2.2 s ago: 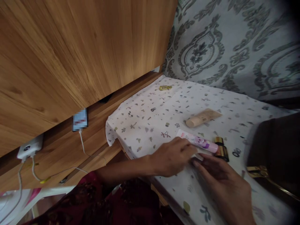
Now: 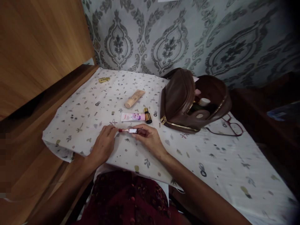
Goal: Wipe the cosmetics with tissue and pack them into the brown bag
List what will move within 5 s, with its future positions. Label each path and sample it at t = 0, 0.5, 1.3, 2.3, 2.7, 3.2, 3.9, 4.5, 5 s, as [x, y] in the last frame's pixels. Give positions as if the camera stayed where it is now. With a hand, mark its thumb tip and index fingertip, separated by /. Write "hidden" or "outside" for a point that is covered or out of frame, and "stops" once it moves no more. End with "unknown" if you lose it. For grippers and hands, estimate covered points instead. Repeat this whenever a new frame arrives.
slim lip gloss tube: [130, 131] [135, 132] [132, 130] [131, 136] [129, 134] [131, 132] [129, 136] [145, 126] [172, 121]
white tissue: hidden [133, 136] [128, 131] [124, 137] [117, 133] [122, 134] [117, 134] [129, 133] [142, 133]
left hand: [112, 135]/[120, 130] [127, 136]/[137, 130] [122, 135]/[132, 128] [120, 138]/[128, 131] [119, 131]/[123, 128] [120, 136]/[126, 130] [120, 131]/[123, 127] [131, 124]/[134, 122] [155, 123]/[150, 127]
right hand: [131, 134]/[132, 130] [134, 136]/[133, 123] [133, 135]/[132, 126] [131, 139]/[130, 134] [131, 138]/[131, 133] [132, 136]/[135, 127] [128, 141]/[132, 135] [137, 133]/[139, 126] [169, 126]/[164, 120]

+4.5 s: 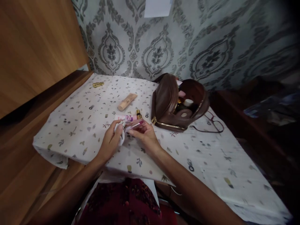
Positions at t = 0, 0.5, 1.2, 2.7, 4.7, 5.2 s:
slim lip gloss tube: [135, 126] [156, 119] [218, 97] hidden hidden hidden
white tissue: [120, 133] [132, 132] [170, 126] hidden [124, 115] [126, 119]
left hand: [121, 124]/[125, 123] [142, 122]/[140, 126] [171, 123]/[180, 119] [171, 113]/[177, 111] [129, 113]/[129, 114] [132, 120]/[131, 115]
right hand: [127, 132]/[130, 126] [153, 123]/[151, 119] [221, 100]/[217, 98] [183, 109]/[184, 107] unknown

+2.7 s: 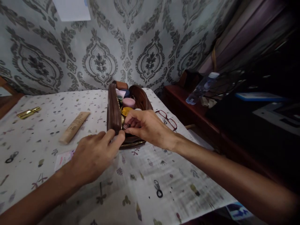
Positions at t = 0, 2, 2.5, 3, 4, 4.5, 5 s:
pink and white cream tube: [64, 160] [64, 160] [77, 154] [74, 174] [81, 179] [66, 186] [63, 190]
white tissue: hidden [57, 159] [70, 158] [60, 183] [51, 189] [48, 191] [35, 199]
left hand: [113, 139]/[121, 133] [63, 153]/[69, 151] [77, 157]/[78, 147] [70, 184]/[75, 167] [77, 180]/[84, 167] [53, 196]/[55, 172] [35, 203]/[47, 183]

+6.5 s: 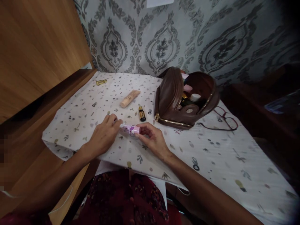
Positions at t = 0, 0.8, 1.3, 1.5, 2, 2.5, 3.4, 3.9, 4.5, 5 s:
pink and white cream tube: [129, 129] [136, 130] [127, 131] [127, 133] [135, 133] [127, 134] [126, 135] [127, 133] [127, 133] [129, 129]
white tissue: [122, 126] [134, 130] [133, 132] [133, 133] [133, 134] [116, 135] [111, 132] [118, 133] [113, 131] [112, 130]
left hand: [116, 127]/[121, 124] [125, 133]/[133, 124] [104, 135]/[113, 134] [108, 137]/[116, 133] [129, 136]/[134, 133] [112, 136]/[116, 134] [112, 132]/[113, 134] [118, 132]/[122, 131] [116, 125]/[117, 126] [117, 122]/[115, 126]
right hand: [134, 133]/[135, 128] [134, 134]/[137, 128] [134, 134]/[135, 128] [133, 135]/[134, 130] [132, 139]/[134, 133] [132, 138]/[133, 132] [132, 140]/[131, 130] [133, 137]/[132, 131] [133, 138]/[132, 131] [135, 134]/[138, 123]

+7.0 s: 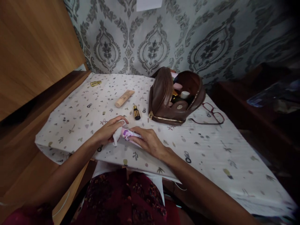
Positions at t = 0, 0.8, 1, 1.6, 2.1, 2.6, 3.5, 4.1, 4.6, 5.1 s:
pink and white cream tube: [131, 134] [140, 141] [140, 136] [174, 124] [262, 76] [203, 91] [189, 100] [185, 101] [181, 103] [185, 102]
white tissue: [118, 134] [128, 133] [131, 123] [148, 138] [175, 114] [175, 116] [169, 114] [147, 125] [143, 127] [136, 131]
left hand: [127, 121]/[127, 124] [132, 115]/[130, 124] [135, 113]/[131, 119] [161, 128]/[155, 133] [180, 113]/[181, 113] [175, 115]/[181, 111] [174, 111]/[175, 107] [151, 124]/[152, 123] [148, 126]/[149, 127] [142, 128]/[143, 128]
right hand: [129, 138]/[127, 134] [134, 131]/[132, 131] [137, 128]/[137, 126] [176, 121]/[175, 112] [271, 72]/outside [198, 97]/[199, 85] [193, 106]/[188, 93] [184, 106]/[183, 102] [172, 108]/[181, 101] [177, 97]/[183, 100]

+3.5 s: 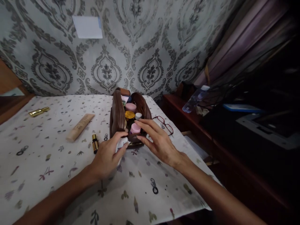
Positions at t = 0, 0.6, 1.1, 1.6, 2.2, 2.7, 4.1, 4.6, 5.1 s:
white tissue: [122, 146] [98, 169] [95, 172] [90, 177] [87, 178] [90, 177] [91, 179] [92, 178] [94, 177]
left hand: [126, 143]/[128, 136] [102, 168]/[107, 162] [99, 172]/[104, 167] [96, 172]/[101, 168] [93, 172]/[98, 169] [95, 173]/[99, 171] [96, 175]/[101, 171] stops
right hand: [139, 135]/[133, 122] [134, 134]/[134, 129] [125, 138]/[132, 127] [129, 122]/[136, 123] [130, 128]/[128, 119] [128, 130]/[127, 118] [129, 122]/[128, 120] [127, 124]/[130, 121] [124, 132]/[128, 128]

